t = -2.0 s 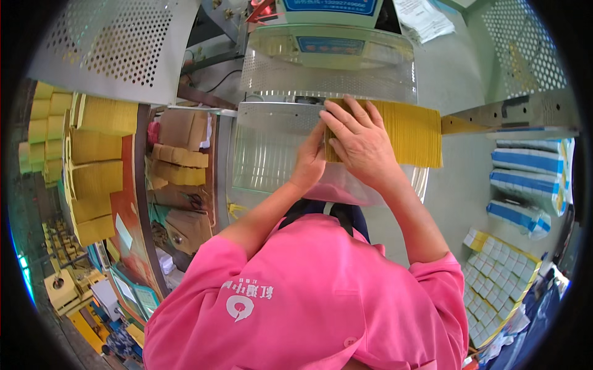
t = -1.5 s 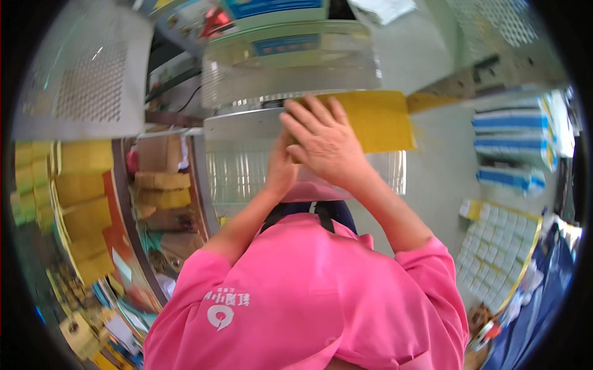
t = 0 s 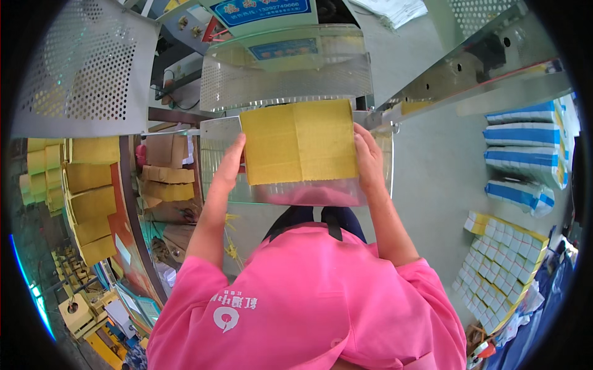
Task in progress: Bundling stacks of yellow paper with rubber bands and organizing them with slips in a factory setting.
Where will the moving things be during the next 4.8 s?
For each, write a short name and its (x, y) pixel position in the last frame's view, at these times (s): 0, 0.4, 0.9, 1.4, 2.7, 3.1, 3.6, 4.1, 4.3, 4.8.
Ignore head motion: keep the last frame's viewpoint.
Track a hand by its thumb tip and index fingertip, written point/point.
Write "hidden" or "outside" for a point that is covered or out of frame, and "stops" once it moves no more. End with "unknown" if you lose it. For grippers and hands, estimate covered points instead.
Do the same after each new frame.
yellow paper stack: (299, 142) (300, 142) (307, 106) (309, 104) (312, 101) (292, 151) (293, 152) (293, 152) (294, 152) (285, 148)
left hand: (239, 134)/(256, 142) (243, 139)/(264, 134) (265, 104)/(269, 92) (271, 105)/(274, 95) (274, 98)/(281, 94) (250, 148)/(246, 139) (252, 150)/(248, 140) (250, 148)/(248, 140) (236, 124)/(248, 129) (248, 130)/(259, 130)
right hand: (357, 136)/(352, 127) (358, 135)/(352, 122) (364, 100)/(354, 91) (361, 98)/(353, 91) (364, 100)/(357, 97) (343, 157)/(345, 154) (349, 160)/(349, 158) (347, 163)/(347, 162) (351, 154)/(347, 160) (334, 150)/(329, 150)

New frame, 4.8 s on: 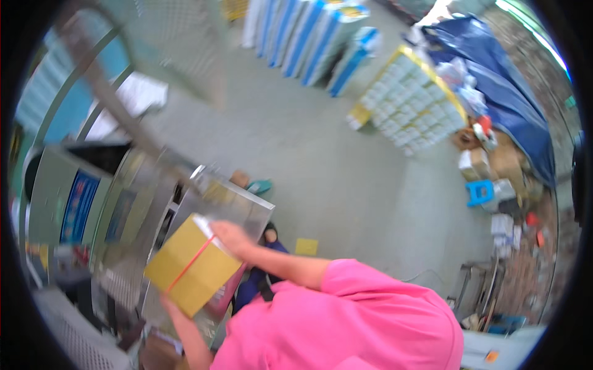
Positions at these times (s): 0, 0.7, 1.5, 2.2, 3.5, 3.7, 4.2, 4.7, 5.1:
yellow paper stack: (193, 265) (355, 209) (404, 128) (396, 129) (383, 127) (388, 124) (388, 124) hidden hidden
left hand: (165, 281)/(171, 273) (319, 194)/(320, 194) (379, 114)/(380, 124) (380, 140)/(382, 142) (359, 119)/(354, 117) (357, 128)/(349, 123) (394, 225)/(394, 231) (389, 211)/(382, 213) (407, 249)/(404, 247)
right hand: (215, 228)/(215, 231) (379, 201)/(370, 197) (413, 133)/(407, 134) (397, 130)/(393, 136) (386, 132)/(384, 137) (398, 143)/(396, 144) (413, 144)/(410, 144) (366, 136)/(359, 133) (329, 164)/(321, 164)

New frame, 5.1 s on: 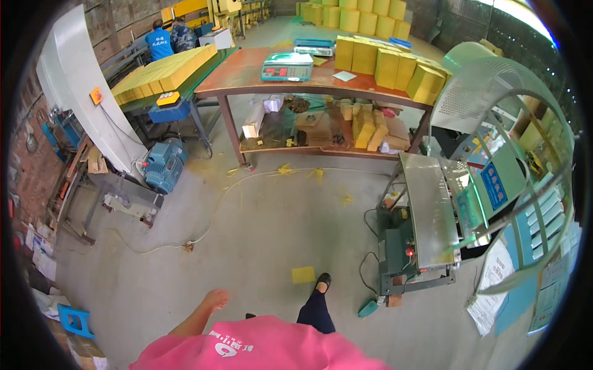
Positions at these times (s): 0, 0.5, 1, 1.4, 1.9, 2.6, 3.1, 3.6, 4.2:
white paper slip: (345, 76) (345, 76) (345, 76) (341, 81) (343, 87) (344, 81) (332, 83) stops
left hand: (226, 293)/(228, 296) (260, 263)/(256, 264) (264, 148)/(263, 153) (313, 115)/(309, 119) (335, 106)/(334, 96) (339, 85)/(339, 82) (304, 62)/(301, 58) (304, 70)/(295, 63) (307, 66)/(299, 61)
right hand: (335, 351)/(340, 348) (369, 240)/(370, 236) (328, 122)/(331, 111) (340, 88)/(341, 82) (344, 100)/(342, 89) (351, 87)/(348, 83) (340, 84)/(339, 84) stops

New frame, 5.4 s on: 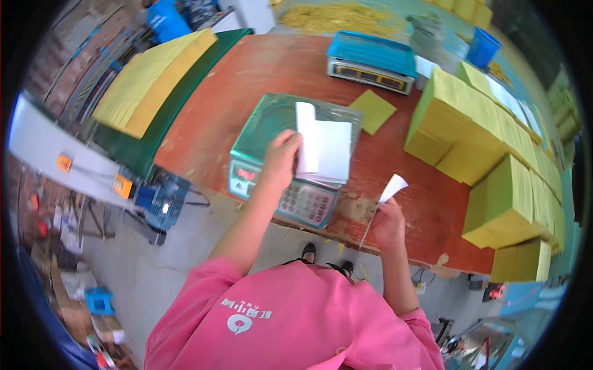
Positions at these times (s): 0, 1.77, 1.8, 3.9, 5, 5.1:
yellow paper stack: (437, 120) (437, 120) (437, 120) outside outside outside
white paper slip: (385, 200) (406, 214) (407, 214) outside outside outside
white paper slip: (307, 137) (428, 87) (429, 89) (403, 367) outside outside
left hand: (299, 137)/(301, 141) (418, 75)/(414, 67) (420, 74)/(415, 66) outside/(421, 366) outside outside
right hand: (381, 206)/(376, 191) (423, 219)/(424, 212) (423, 220)/(425, 212) outside outside outside

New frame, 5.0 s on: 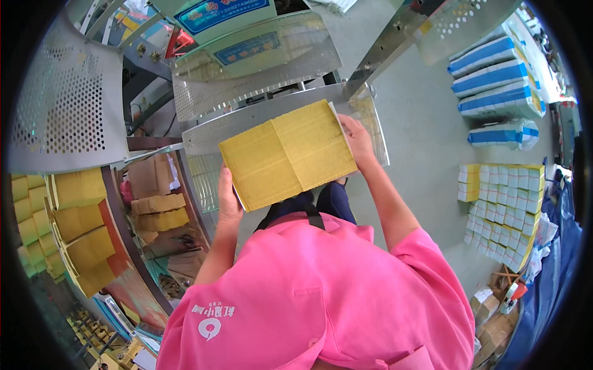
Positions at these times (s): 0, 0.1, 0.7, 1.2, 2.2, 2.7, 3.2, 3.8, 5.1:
yellow paper stack: (288, 155) (287, 154) (287, 156) (294, 156) (290, 155) (289, 94) (288, 87) (290, 86) (279, 109)
left hand: (224, 169)/(237, 157) (225, 170)/(237, 157) (224, 170)/(241, 159) (230, 169)/(248, 158) (229, 165)/(247, 156) (229, 95)/(247, 88) (231, 95)/(240, 82) (243, 95)/(244, 84) (230, 121)/(239, 113)
right hand: (342, 133)/(338, 117) (340, 132)/(335, 121) (343, 125)/(329, 123) (345, 121)/(333, 118) (338, 128)/(330, 122) (340, 75)/(328, 75) (343, 70)/(330, 69) (342, 72)/(330, 68) (330, 89)/(314, 91)

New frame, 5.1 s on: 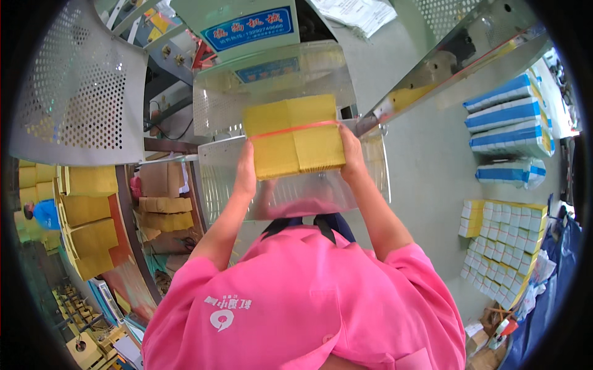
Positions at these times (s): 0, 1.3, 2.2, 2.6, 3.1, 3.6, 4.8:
yellow paper stack: (295, 136) (293, 180) (313, 192) (285, 175) (399, 235) (462, 275) (463, 264)
left hand: (247, 144)/(256, 136) (245, 157)/(257, 159) (290, 211)/(291, 170) (243, 193)/(244, 183) (382, 208)/(384, 204) (473, 252)/(469, 257) (459, 258)/(458, 260)
right hand: (344, 125)/(329, 123) (340, 162)/(338, 160) (293, 193)/(296, 161) (343, 157)/(337, 145) (423, 247)/(418, 234) (463, 291)/(457, 286) (474, 259)/(468, 259)

